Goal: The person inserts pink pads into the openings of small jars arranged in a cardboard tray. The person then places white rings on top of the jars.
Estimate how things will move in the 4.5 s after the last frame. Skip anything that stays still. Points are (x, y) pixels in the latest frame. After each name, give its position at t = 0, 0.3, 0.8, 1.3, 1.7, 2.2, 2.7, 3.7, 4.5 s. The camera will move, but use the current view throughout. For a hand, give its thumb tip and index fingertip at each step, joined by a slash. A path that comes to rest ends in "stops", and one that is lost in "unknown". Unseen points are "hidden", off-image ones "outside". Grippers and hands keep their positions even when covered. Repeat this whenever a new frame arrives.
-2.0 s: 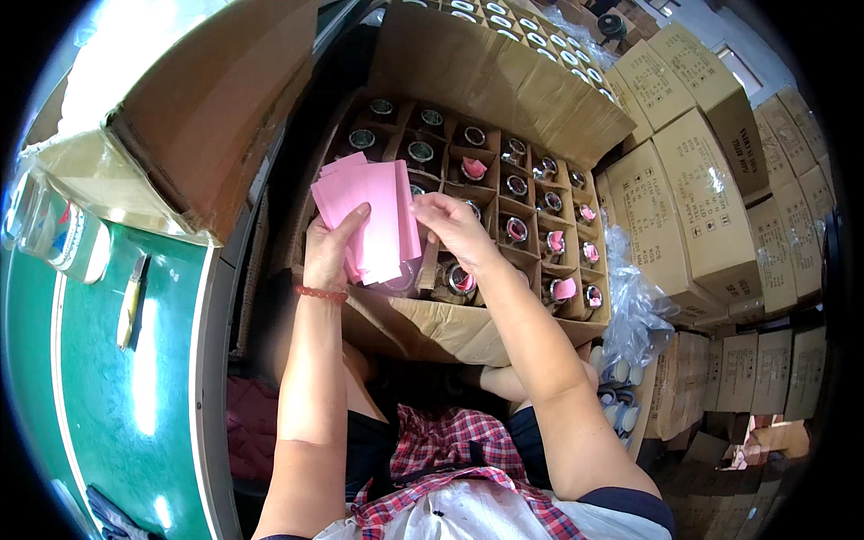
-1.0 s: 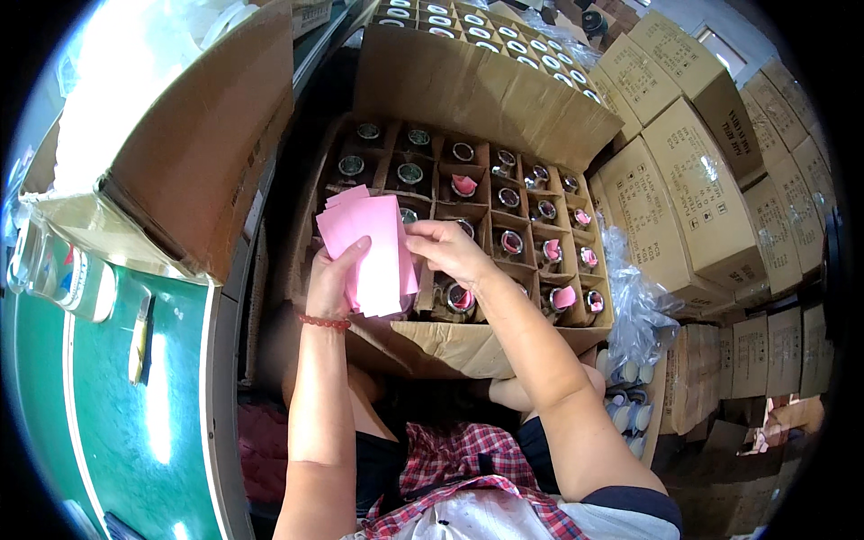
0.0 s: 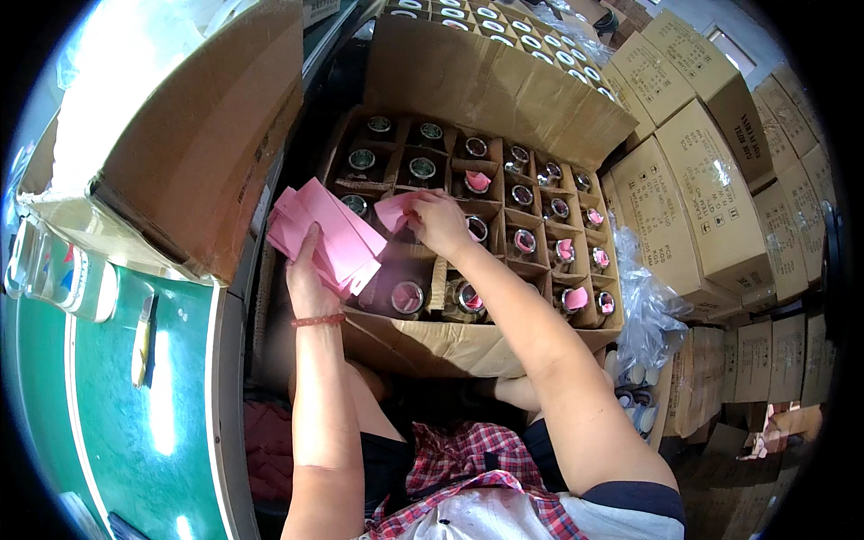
stack of pink pads: (325, 236) (325, 240) (351, 233) (347, 231) (333, 231) (346, 232) (349, 227) (353, 216) (362, 218)
pink pad: (398, 209) (405, 214) (412, 220) stops
pink pad: hidden hidden hidden (397, 217) (407, 156) (411, 172) stops
pink pad: hidden hidden hidden hidden hidden hidden hidden (386, 195) (400, 178)
left hand: (312, 229)/(310, 220) (314, 231)/(313, 222) (340, 226)/(335, 215) (343, 224)/(334, 214) (320, 224)/(313, 217) (333, 223)/(327, 215) (336, 222)/(329, 213) (340, 216)/(330, 207) (364, 213)/(358, 204)
right hand: (411, 221)/(409, 212) (406, 242)/(418, 228) (407, 203)/(400, 201) (394, 204)/(398, 207) (432, 163)/(430, 154) (408, 187)/(416, 168) (423, 169)/(426, 159) (397, 191)/(395, 199) (410, 172)/(417, 183)

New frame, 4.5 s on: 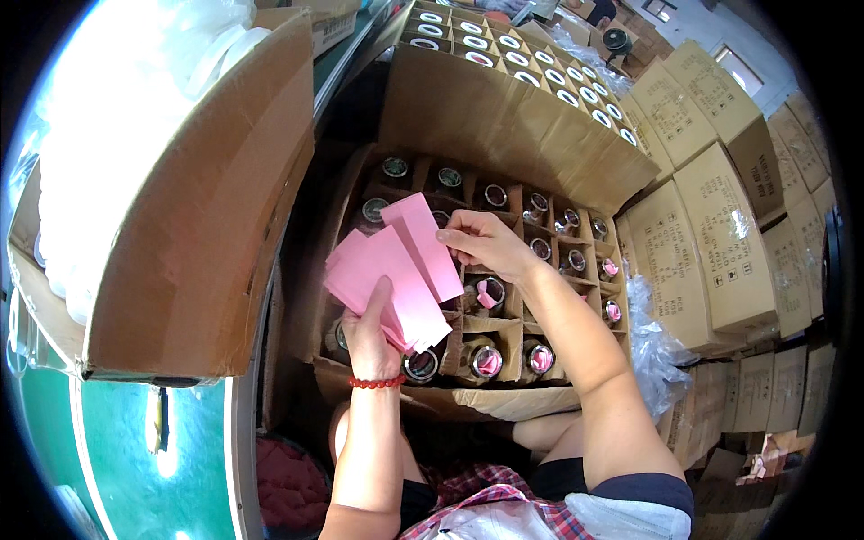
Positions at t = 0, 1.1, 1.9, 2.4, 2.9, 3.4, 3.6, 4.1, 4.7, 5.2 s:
stack of pink pads: (383, 286) (389, 288) (409, 287) (396, 288) (401, 303) (405, 298) (405, 298) (390, 285) (374, 290) (388, 286)
pink pad: (425, 244) (449, 169) (447, 176) stops
pink pad: hidden hidden hidden (435, 216) (380, 171) (389, 165) stops
pink pad: hidden hidden hidden hidden hidden hidden hidden (404, 262) (372, 210) (369, 205)
left hand: (385, 282)/(378, 269) (386, 286)/(381, 277) (402, 287)/(397, 277) (394, 284)/(389, 276) (402, 298)/(395, 290) (403, 294)/(396, 287) (402, 294)/(394, 286) (395, 281)/(380, 271) (373, 284)/(359, 273) (377, 284)/(375, 274)
right hand: (436, 240)/(443, 251) (465, 165)/(466, 158) (455, 182)/(454, 171) (439, 229)/(437, 230) (395, 176)/(394, 169) (390, 174)/(391, 164) (380, 186)/(388, 169) (409, 262)/(412, 264) (387, 205)/(385, 196) (365, 231)/(366, 212)

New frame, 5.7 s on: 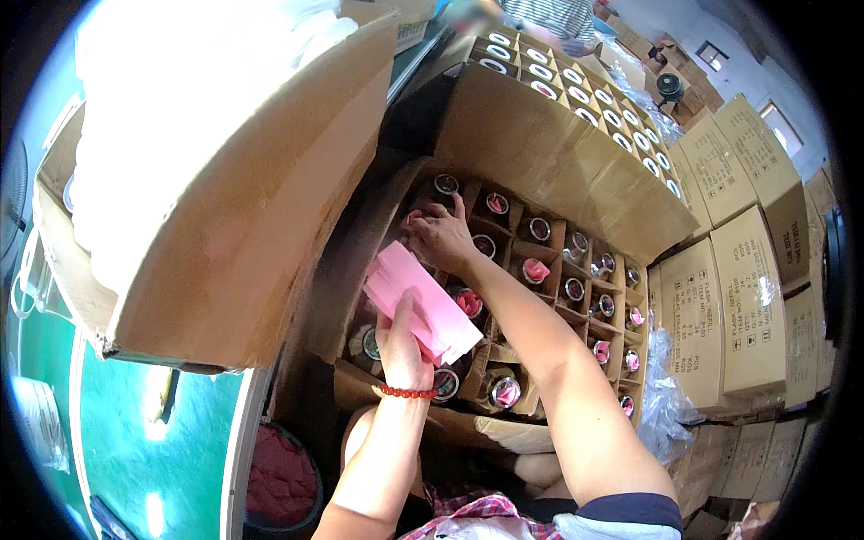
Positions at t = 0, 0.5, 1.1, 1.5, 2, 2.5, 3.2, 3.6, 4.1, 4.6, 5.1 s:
stack of pink pads: (420, 302) (430, 298) (401, 301) (423, 308) (412, 320) (347, 324) (349, 320) (354, 316) (359, 310) (322, 364) (282, 507)
pink pad: hidden hidden hidden hidden (440, 325) (472, 243) (389, 268) (384, 266) (391, 270) (399, 274) (408, 280)
pink pad: hidden hidden hidden hidden hidden hidden hidden hidden (384, 273) (404, 312) hidden
left hand: (408, 295)/(405, 285) (419, 292)/(411, 277) (411, 288)/(401, 275) (414, 296)/(415, 287) (423, 303)/(419, 290) (339, 293)/(344, 289) (324, 292)/(334, 281) (328, 290)/(334, 281) (355, 292)/(344, 276) (322, 328)/(327, 317) (278, 473)/(269, 449)
right hand: (415, 238)/(413, 225) (421, 234)/(413, 219) (427, 249)/(429, 247) (453, 286)/(452, 287) (448, 302)/(450, 304) (471, 255)/(475, 242) (402, 278)/(405, 265) (397, 295)/(400, 281) (415, 264)/(413, 257) (410, 310)/(407, 294) (387, 313)/(383, 299)

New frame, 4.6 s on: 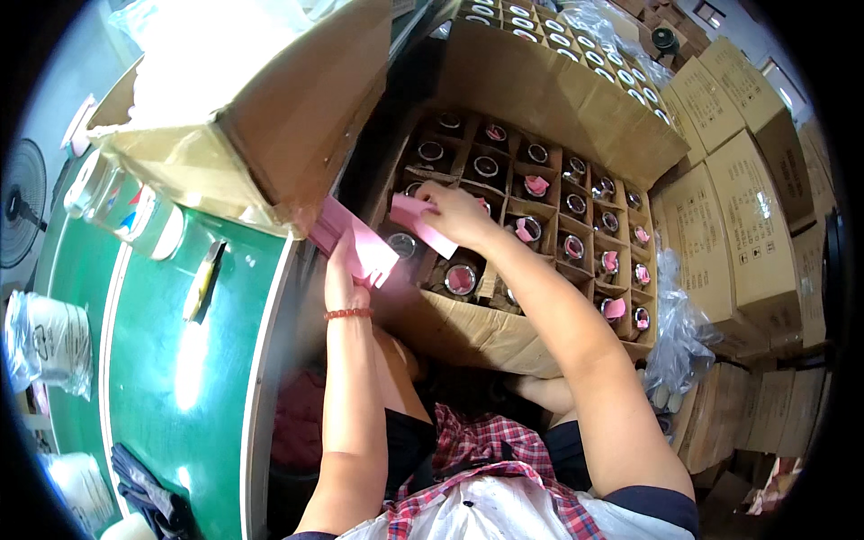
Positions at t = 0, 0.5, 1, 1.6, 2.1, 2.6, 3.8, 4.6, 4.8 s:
stack of pink pads: (351, 240) (310, 388) (307, 429) (303, 422) stops
pink pad: (423, 224) hidden hidden hidden hidden (405, 254) stops
left hand: (350, 232)/(354, 227) (307, 384)/(299, 363) (310, 431)/(297, 421) (334, 393)/(308, 373) (427, 226)/(408, 192) (357, 247)/(354, 230) (538, 218)/(532, 195) (533, 252)/(523, 223) (534, 254)/(518, 224)
right hand: (427, 214)/(424, 203) (407, 227)/(404, 216) (403, 247)/(404, 243) (388, 260)/(405, 249) (486, 230)/(501, 206) (496, 246)/(509, 205) (625, 243)/(643, 232) (596, 317)/(602, 306) (559, 318)/(566, 308)

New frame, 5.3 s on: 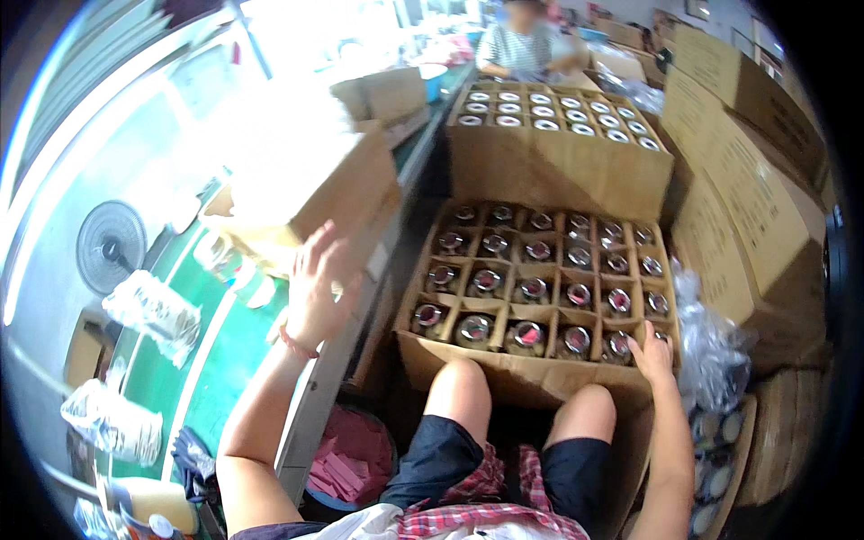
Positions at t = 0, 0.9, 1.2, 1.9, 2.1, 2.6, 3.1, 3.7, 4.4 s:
bunch of white rings: hidden hidden hidden hidden hidden (260, 176) (283, 138) (580, 288) (589, 294)
white plastic ring: hidden hidden hidden hidden hidden hidden (328, 103) (669, 328) (663, 340)
left hand: (353, 275)/(342, 239) (319, 221)/(300, 209) (319, 220)/(301, 210) (258, 173)/(270, 168) (248, 173)/(259, 167) (239, 182)/(248, 163) (278, 149)/(281, 127) (572, 296)/(579, 280) (583, 300)/(591, 290)
right hand: (633, 344)/(649, 322) (535, 361)/(536, 341) (532, 381)/(535, 367) (545, 397)/(547, 387) (538, 395)/(540, 386) (277, 209)/(272, 177) (349, 130)/(355, 116) (664, 341)/(666, 334) (656, 356)/(660, 346)

